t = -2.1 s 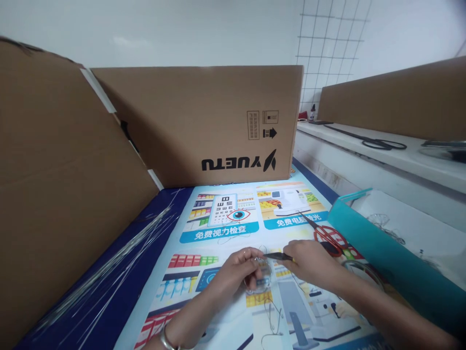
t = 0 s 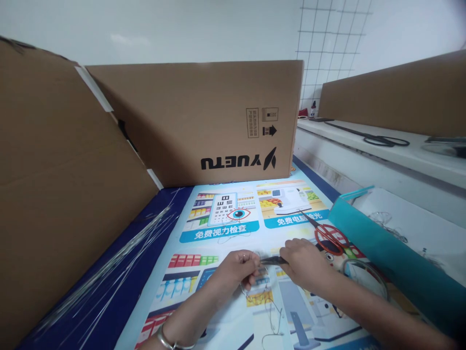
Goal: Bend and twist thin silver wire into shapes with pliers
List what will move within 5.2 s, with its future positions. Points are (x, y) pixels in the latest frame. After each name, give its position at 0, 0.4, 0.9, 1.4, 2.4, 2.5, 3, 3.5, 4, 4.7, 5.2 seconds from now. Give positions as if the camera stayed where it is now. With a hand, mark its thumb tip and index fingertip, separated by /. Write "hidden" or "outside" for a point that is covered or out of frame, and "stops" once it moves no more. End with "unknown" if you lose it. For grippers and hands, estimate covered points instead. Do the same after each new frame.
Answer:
needle-nose pliers with yellow and black handles: (277, 261) (277, 261) (276, 262) (276, 261) (275, 261) (276, 261) (275, 261) (275, 261) (275, 261) (274, 290) (272, 301)
looped silver wire sculpture: (256, 277) (257, 277) (257, 277) (257, 276) (259, 276) (259, 277) (259, 276) (259, 276) (258, 275) (251, 268) (251, 267)
short bent silver wire piece: (275, 317) (275, 317) (275, 317) (275, 317) (275, 317) (275, 317) (275, 317) (275, 317) (275, 317) (275, 317) (272, 308)
left hand: (262, 263)/(259, 269) (263, 261)/(259, 270) (261, 264)/(259, 271) (262, 259)/(259, 269) (258, 262)/(258, 268) (258, 262)/(258, 268) (257, 264)/(257, 268) (258, 261)/(256, 269) (262, 260)/(258, 271) (251, 252)/(250, 259) (250, 250)/(250, 257)
right hand: (283, 264)/(287, 263) (285, 264)/(286, 263) (285, 265)/(286, 264) (283, 264)/(286, 264) (283, 263)/(284, 264) (283, 263)/(284, 264) (283, 262)/(284, 265) (284, 263)/(284, 264) (281, 264)/(285, 265) (284, 304)/(286, 298) (282, 306)/(285, 301)

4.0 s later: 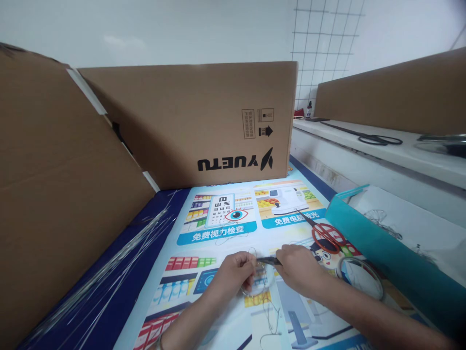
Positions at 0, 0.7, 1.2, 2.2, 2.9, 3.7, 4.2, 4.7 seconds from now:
needle-nose pliers with yellow and black handles: (273, 261) (272, 289) (270, 301) (260, 276) (273, 279) (276, 260) (280, 253) (282, 249)
looped silver wire sculpture: (256, 275) (248, 268) (249, 268) (240, 262) (244, 264) (257, 289) (258, 297) (259, 308)
short bent silver wire piece: (272, 318) (272, 318) (269, 308) (264, 292) (256, 277) hidden hidden hidden
left hand: (259, 260)/(255, 271) (248, 252)/(248, 260) (247, 250)/(247, 257) (236, 244)/(239, 247) (239, 246)/(242, 249) (260, 269)/(263, 276) (263, 275)/(265, 284) (270, 287)/(273, 294)
right hand: (279, 263)/(282, 264) (281, 303)/(283, 297) (280, 305)/(283, 300) (271, 275)/(270, 276) (283, 274)/(275, 277) (270, 267)/(269, 270) (275, 266)/(275, 268) (276, 258)/(278, 262)

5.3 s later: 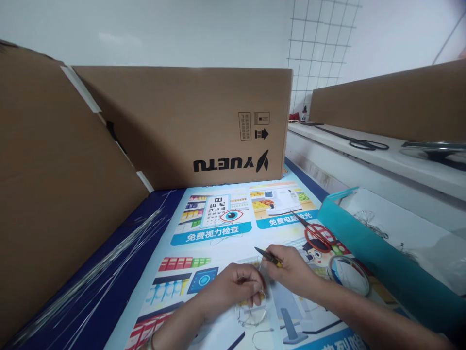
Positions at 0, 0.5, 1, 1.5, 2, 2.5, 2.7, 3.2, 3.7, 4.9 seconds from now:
needle-nose pliers with yellow and black handles: (271, 257) (275, 253) (277, 267) (273, 269) (272, 270) (271, 271) (271, 270) (273, 267) (275, 257) (272, 264)
looped silver wire sculpture: (253, 304) (248, 300) (250, 298) (250, 300) (253, 298) (253, 299) (253, 299) (254, 299) (256, 294) (253, 287)
left hand: (263, 286)/(264, 294) (257, 283)/(256, 293) (260, 279)/(254, 291) (256, 279)/(260, 287) (255, 271)/(259, 289) (254, 271)/(259, 286) (254, 269)/(259, 284) (255, 268)/(259, 288) (259, 278)/(261, 286) (255, 269)/(254, 277)
right hand: (268, 261)/(272, 267) (270, 257)/(273, 263) (269, 273)/(271, 277) (269, 274)/(269, 278) (266, 274)/(270, 280) (262, 274)/(269, 281) (262, 274)/(271, 282) (264, 274)/(268, 280) (267, 268)/(268, 270) (284, 264)/(284, 266)

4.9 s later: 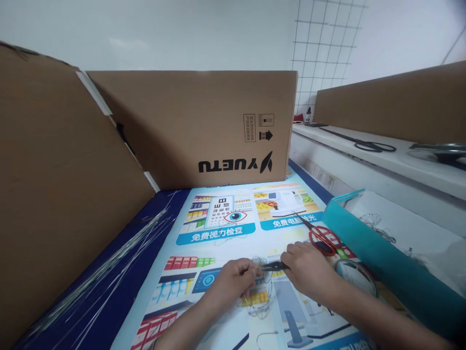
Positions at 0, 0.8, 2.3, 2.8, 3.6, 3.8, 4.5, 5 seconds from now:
needle-nose pliers with yellow and black handles: (276, 265) (276, 272) (275, 274) (275, 275) (275, 279) (274, 281) (274, 275) (274, 274)
looped silver wire sculpture: (257, 289) (259, 295) (257, 295) (256, 297) (256, 302) (256, 304) (258, 296) (258, 293)
left hand: (259, 270)/(258, 279) (262, 279)/(263, 288) (262, 282)/(263, 289) (262, 283)/(263, 291) (263, 288)/(265, 291) (263, 290)/(265, 293) (263, 280)/(264, 287) (261, 278)/(263, 285)
right hand: (288, 267)/(288, 268) (287, 273)/(287, 273) (287, 273)/(285, 273) (286, 275)/(283, 275) (284, 278)/(282, 278) (284, 280)/(282, 278) (283, 277)/(282, 275) (283, 276)/(282, 274)

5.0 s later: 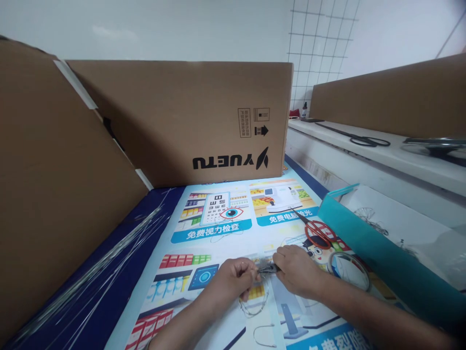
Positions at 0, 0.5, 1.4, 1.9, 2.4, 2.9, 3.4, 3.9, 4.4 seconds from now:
needle-nose pliers with yellow and black handles: (270, 268) (271, 266) (279, 257) (277, 261) (280, 255) (280, 257) (279, 257) stops
looped silver wire sculpture: (254, 288) (255, 285) (255, 277) (255, 276) (255, 276) (255, 276) (255, 278) stops
left hand: (257, 273)/(259, 280) (259, 271)/(258, 281) (254, 257)/(253, 268) (254, 257)/(254, 269) (251, 254)/(256, 265) (250, 255)/(252, 270) (252, 255)/(254, 268) (256, 258)/(258, 272) (255, 260)/(258, 270)
right hand: (279, 270)/(278, 268) (280, 269)/(279, 267) (274, 266)/(276, 267) (273, 277)/(268, 270) (273, 270)/(272, 267) (274, 269)/(274, 268) (274, 269)/(274, 268) (271, 263)/(272, 263) (278, 260)/(281, 262)

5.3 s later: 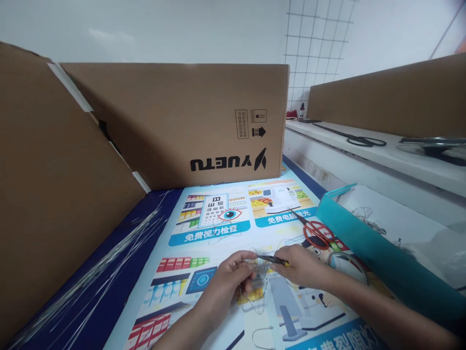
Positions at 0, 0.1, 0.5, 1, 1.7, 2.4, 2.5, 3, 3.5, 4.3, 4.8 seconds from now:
needle-nose pliers with yellow and black handles: (275, 260) (275, 259) (271, 259) (270, 259) (271, 259) (270, 261) (270, 261) (272, 261) (270, 266) (269, 266) (270, 260)
looped silver wire sculpture: (253, 284) (253, 284) (253, 287) (253, 287) (252, 284) (251, 287) (251, 287) (250, 286) (249, 296) (249, 294) (252, 296)
left hand: (255, 263)/(257, 258) (255, 264)/(259, 259) (256, 266)/(257, 267) (255, 261)/(254, 266) (252, 258)/(250, 265) (255, 260)/(250, 265) (255, 260)/(250, 264) (252, 260)/(251, 265) (255, 273)/(249, 274) (258, 276)/(251, 275) (259, 276)/(255, 276)
right hand: (274, 265)/(282, 270) (274, 265)/(283, 271) (268, 266)/(279, 273) (268, 266)/(278, 272) (271, 265)/(277, 267) (272, 264)/(280, 266) (273, 265)/(281, 267) (274, 265)/(282, 266) (274, 270)/(281, 269) (273, 271)/(280, 269) (268, 276)/(277, 272)

